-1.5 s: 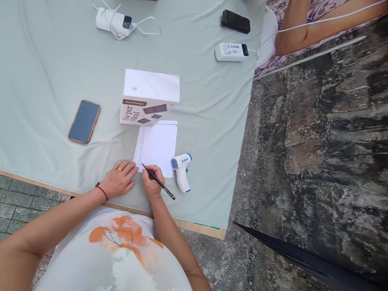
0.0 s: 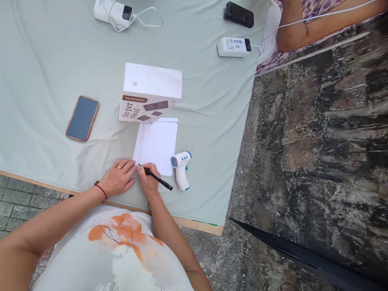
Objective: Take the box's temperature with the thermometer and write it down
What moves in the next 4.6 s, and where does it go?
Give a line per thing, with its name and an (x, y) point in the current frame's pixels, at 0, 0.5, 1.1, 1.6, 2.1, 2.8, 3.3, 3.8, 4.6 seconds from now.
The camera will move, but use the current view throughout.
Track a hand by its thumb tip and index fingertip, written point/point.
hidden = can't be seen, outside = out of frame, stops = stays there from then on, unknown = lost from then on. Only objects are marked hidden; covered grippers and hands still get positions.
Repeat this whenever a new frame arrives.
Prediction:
black pen: (156, 178) (156, 178) (158, 178) (157, 178) (159, 178) (154, 176) (142, 184) stops
white and blue infrared thermometer: (181, 169) (181, 169) (181, 169) (181, 169) (181, 169) (181, 169) (175, 164) (175, 161) (137, 142)
white Super Meal box: (150, 93) (150, 93) (150, 93) (150, 93) (150, 93) (150, 93) (150, 93) (137, 94) (135, 106)
left hand: (133, 178)/(137, 168) (133, 178)/(137, 168) (133, 178)/(137, 168) (133, 178)/(137, 168) (133, 178)/(137, 168) (132, 177)/(135, 166) (127, 172)/(131, 163) (126, 114)/(119, 96) (120, 120)/(116, 106)
right hand: (142, 167)/(141, 170) (142, 167)/(141, 170) (143, 167)/(142, 170) (143, 167)/(142, 170) (144, 167)/(143, 169) (155, 165)/(150, 153) (170, 169)/(179, 165) (169, 166)/(175, 159) (132, 146)/(131, 147)

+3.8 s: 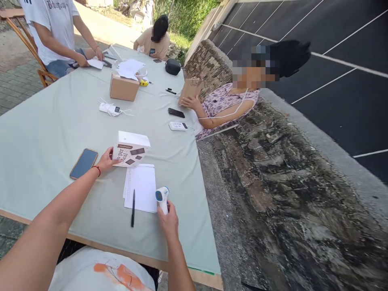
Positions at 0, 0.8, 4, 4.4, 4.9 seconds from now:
black pen: (133, 209) (133, 209) (133, 209) (133, 209) (141, 197)
white and blue infrared thermometer: (163, 200) (131, 181) (166, 202) stops
left hand: (123, 161)/(118, 149) (118, 165)/(115, 155) (115, 165)/(108, 149) (112, 173)/(105, 163) (129, 199)/(132, 185)
right hand: (159, 206)/(164, 201) (127, 184)/(126, 186) unknown

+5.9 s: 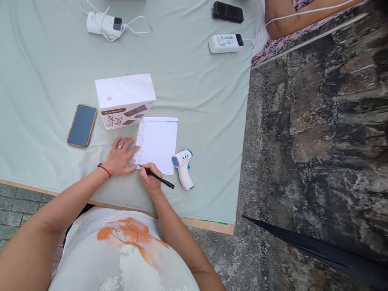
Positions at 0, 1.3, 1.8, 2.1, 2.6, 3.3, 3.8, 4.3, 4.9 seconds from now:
right hand: (143, 168)/(141, 170) (144, 168)/(142, 170) (143, 168)/(141, 170) (144, 168)/(142, 170) (144, 168)/(143, 169) (144, 168)/(142, 170) (144, 168)/(143, 170) (148, 166)/(146, 166) (149, 164)/(145, 159)

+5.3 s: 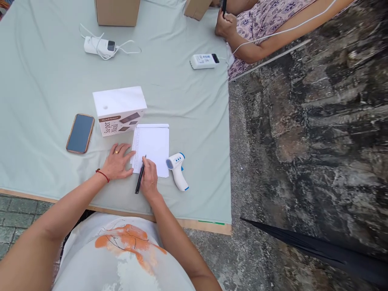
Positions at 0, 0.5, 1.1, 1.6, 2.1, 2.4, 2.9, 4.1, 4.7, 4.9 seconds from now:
black pen: (141, 175) (146, 177) (146, 177) (146, 177) (146, 177) (146, 177) (146, 177) (146, 177) (155, 180) (144, 177)
white and blue infrared thermometer: (177, 171) (179, 169) (173, 162) (130, 151) (130, 151) (128, 150) (137, 154) (181, 162) (182, 166) (182, 166)
left hand: (132, 168)/(134, 153) (117, 152)/(112, 142) (110, 130)/(103, 118) (111, 131)/(107, 120) (111, 131)/(107, 120) (112, 131)/(107, 120) (111, 131)/(107, 120) (110, 129)/(96, 112) (123, 155)/(123, 152) (134, 167)/(137, 153)
right hand: (145, 169)/(144, 156) (163, 169)/(166, 159) (166, 167)/(171, 162) (127, 155)/(127, 157) (125, 154)/(127, 157) (124, 155)/(126, 157) (133, 158)/(134, 161) (174, 166)/(185, 162) (157, 169)/(154, 162) (146, 173)/(149, 161)

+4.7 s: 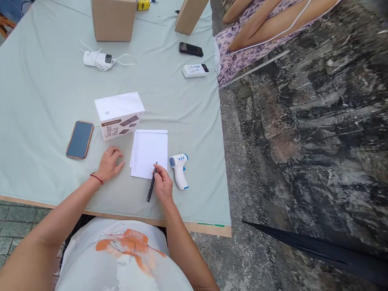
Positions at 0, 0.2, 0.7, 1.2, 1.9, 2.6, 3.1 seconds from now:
black pen: (152, 183) (142, 180) (158, 190) (153, 187) stops
left hand: (122, 160)/(122, 157) (133, 172)/(136, 158) (135, 176)/(136, 160) stops
right hand: (156, 173)/(152, 166) (145, 177)/(148, 166) (146, 177)/(142, 174) (139, 177)/(137, 178) stops

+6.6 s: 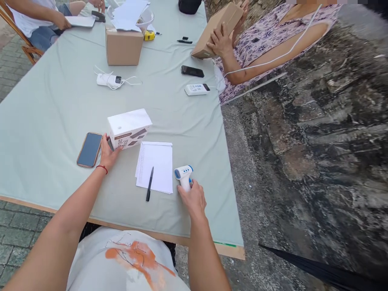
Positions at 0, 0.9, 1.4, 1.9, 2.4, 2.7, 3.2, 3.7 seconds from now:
black pen: (150, 184) (150, 184) (150, 184) (150, 184) (150, 184) (150, 184) (154, 182) (174, 191)
white and blue infrared thermometer: (184, 178) (138, 162) (137, 162) (155, 173) (176, 174) (185, 180) (187, 184) (187, 184)
left hand: (124, 147)/(109, 133) (118, 146)/(115, 138) (118, 146)/(115, 137) (119, 145)/(115, 137) (118, 145)/(103, 132) (120, 145)/(105, 132) (126, 159)/(123, 159) (127, 206)/(127, 197)
right hand: (180, 186)/(190, 180) (136, 165)/(136, 171) (135, 165)/(135, 169) (151, 177)/(149, 176) (170, 179)/(178, 175) (180, 182)/(191, 181) (151, 180)/(151, 174) (165, 187)/(166, 185)

